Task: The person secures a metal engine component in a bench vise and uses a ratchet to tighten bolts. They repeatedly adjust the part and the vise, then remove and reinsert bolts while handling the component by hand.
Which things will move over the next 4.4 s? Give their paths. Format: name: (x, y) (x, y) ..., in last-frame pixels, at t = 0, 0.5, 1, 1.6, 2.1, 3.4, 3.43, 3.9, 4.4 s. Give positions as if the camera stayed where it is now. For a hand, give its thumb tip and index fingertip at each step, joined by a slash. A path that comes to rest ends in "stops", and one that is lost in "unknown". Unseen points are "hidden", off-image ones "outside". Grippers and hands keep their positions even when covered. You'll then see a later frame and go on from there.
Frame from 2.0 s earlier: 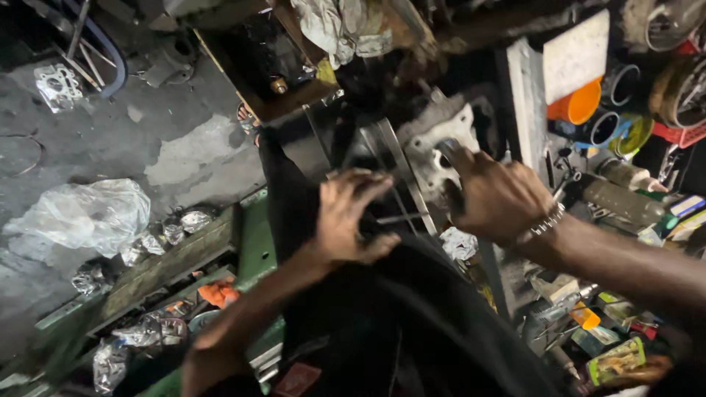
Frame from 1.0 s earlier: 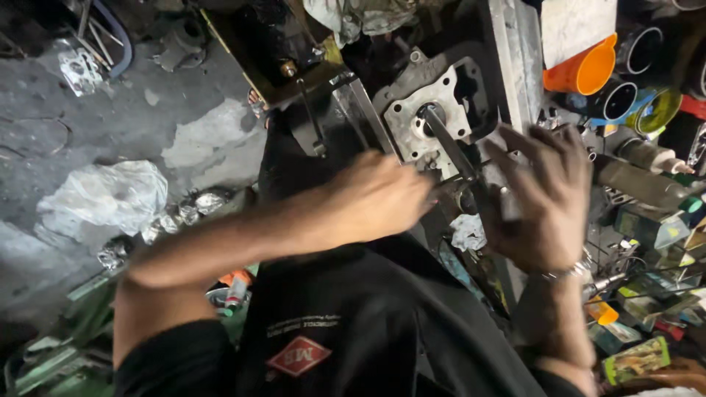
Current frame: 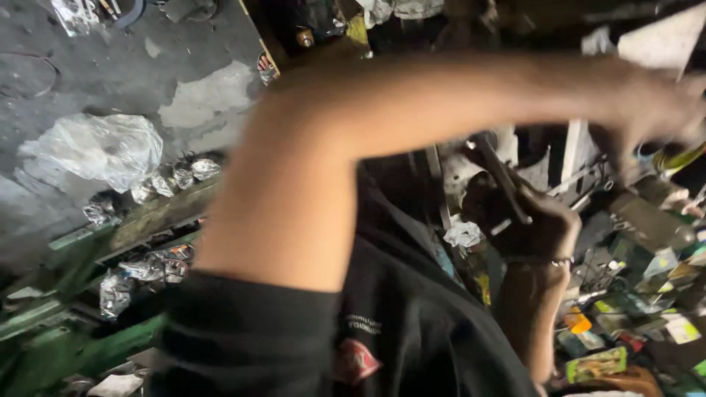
T-handle valve seat cutter tool: (500, 182) (492, 167) (522, 193) (500, 178) (491, 178) (490, 183) (492, 185) (516, 200) (625, 290)
left hand: (620, 181)/(675, 139) (421, 234)/(413, 217) (619, 171)/(666, 99) (494, 218)/(467, 202) (453, 211)/(468, 180) (443, 239)/(456, 163) (449, 241)/(472, 158) (607, 182)/(608, 166) (452, 104)/(442, 88)
right hand: (534, 196)/(505, 179) (485, 206)/(509, 162) (497, 183)/(493, 180) (553, 238)/(574, 203) (473, 211)/(488, 147) (484, 211)/(503, 152) (483, 219)/(502, 159) (537, 188)/(507, 175) (636, 298)/(620, 280)

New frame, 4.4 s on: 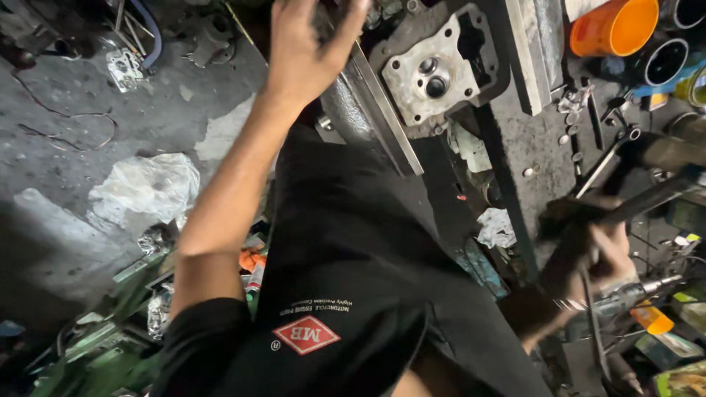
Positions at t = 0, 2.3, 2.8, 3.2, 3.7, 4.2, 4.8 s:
T-handle valve seat cutter tool: (629, 210) hidden hidden hidden (527, 165) (530, 155) (601, 143)
left hand: (359, 13)/(348, 1) (338, 39)/(326, 32) (339, 34)/(336, 26) (339, 40)/(347, 40) (341, 37)/(349, 34) (311, 19)/(333, 32) outside/(329, 3)

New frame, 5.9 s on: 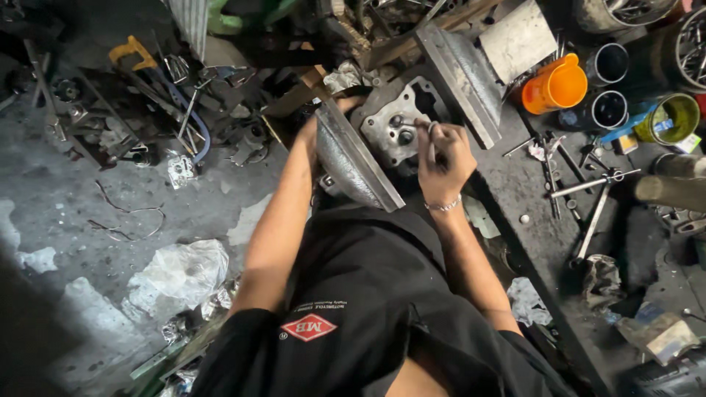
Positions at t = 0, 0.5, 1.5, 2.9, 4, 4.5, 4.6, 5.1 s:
small engine valve: (428, 135) (405, 131) (400, 134) (404, 141) (404, 141) (404, 141) (404, 141) hidden
right hand: (426, 130)/(437, 137) (415, 128)/(422, 144) (381, 153)/(396, 133) (425, 169)/(423, 162) (428, 166)/(440, 142) (408, 162)/(420, 127) (421, 165)/(436, 141) (404, 156)/(411, 116)

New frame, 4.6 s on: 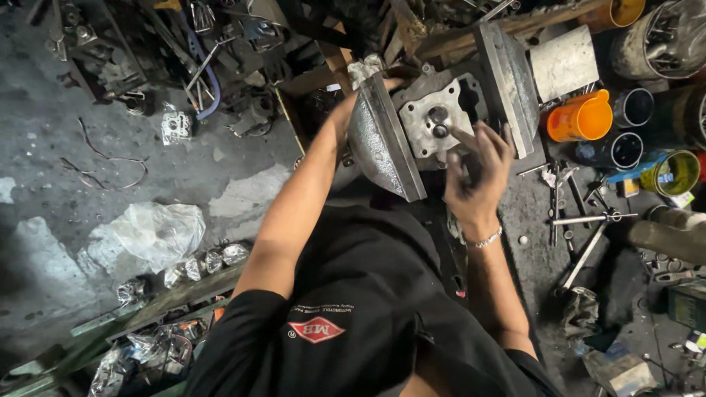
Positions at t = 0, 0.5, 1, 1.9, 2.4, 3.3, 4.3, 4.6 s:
left hand: (386, 84)/(402, 87) (386, 87)/(402, 83) (386, 87)/(403, 85) (388, 85)/(406, 83) (389, 86)/(407, 85) (391, 85)/(408, 83) (385, 70)/(407, 72) (397, 69)/(415, 72)
right hand: (455, 157)/(482, 133) (438, 146)/(458, 105) (433, 152)/(440, 115) (441, 144)/(462, 101) (454, 160)/(454, 117) (431, 143)/(464, 98) (664, 221)/(677, 217) (609, 236)/(617, 237)

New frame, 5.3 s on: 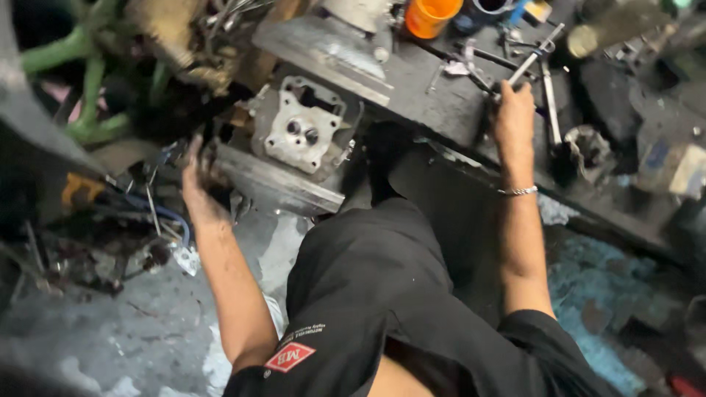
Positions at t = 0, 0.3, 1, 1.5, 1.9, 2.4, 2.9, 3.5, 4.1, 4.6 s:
T-handle valve seat cutter tool: (525, 66) (562, 77) (348, 156) (297, 142) (306, 139) (311, 140) (303, 144) (331, 135) (308, 140) (303, 152)
left hand: (190, 157)/(199, 135) (198, 167)/(196, 136) (236, 151)/(222, 143) (238, 149)/(219, 144) (230, 149)/(210, 141) (223, 150)/(201, 142) (316, 211)/(314, 214) (296, 65)/outside (326, 175)/(316, 175) (291, 203)/(253, 170)
right hand: (492, 101)/(499, 86) (577, 72)/(575, 64) (350, 166)/(323, 147) (313, 143)/(283, 149) (313, 156)/(300, 149) (315, 153)/(310, 153) (308, 162)/(276, 131) (319, 143)/(324, 147) (328, 137)/(296, 81) (324, 173)/(308, 129)

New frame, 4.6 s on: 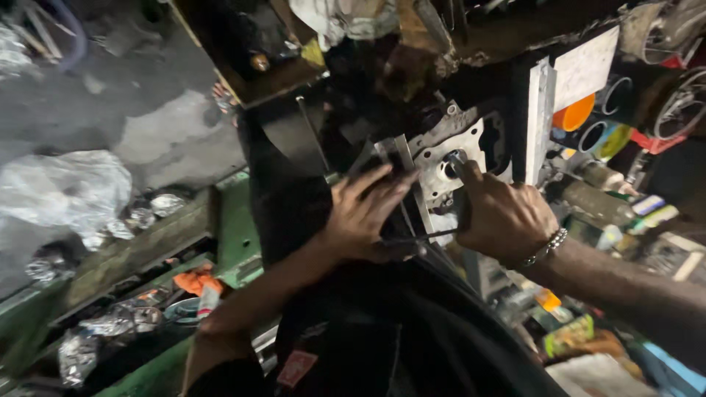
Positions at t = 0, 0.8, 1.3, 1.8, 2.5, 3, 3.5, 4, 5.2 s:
T-handle valve seat cutter tool: (462, 196) (477, 192) (465, 193) (476, 186) (469, 191) (483, 202) (474, 187) (490, 201) (483, 205)
left hand: (421, 235)/(413, 182) (482, 234)/(449, 223) (433, 234)/(438, 163) (594, 174)/(586, 147) (422, 252)/(420, 181) (582, 194)/(604, 146) (424, 250)/(408, 238) (537, 194)/(568, 103) (484, 220)/(514, 153)
right hand: (458, 221)/(464, 165) (524, 242)/(552, 195) (463, 211)/(462, 163) (516, 196)/(483, 187) (462, 219)/(465, 156) (499, 185)/(467, 179) (478, 234)/(491, 184) (459, 203)/(471, 180) (466, 212)/(472, 176)

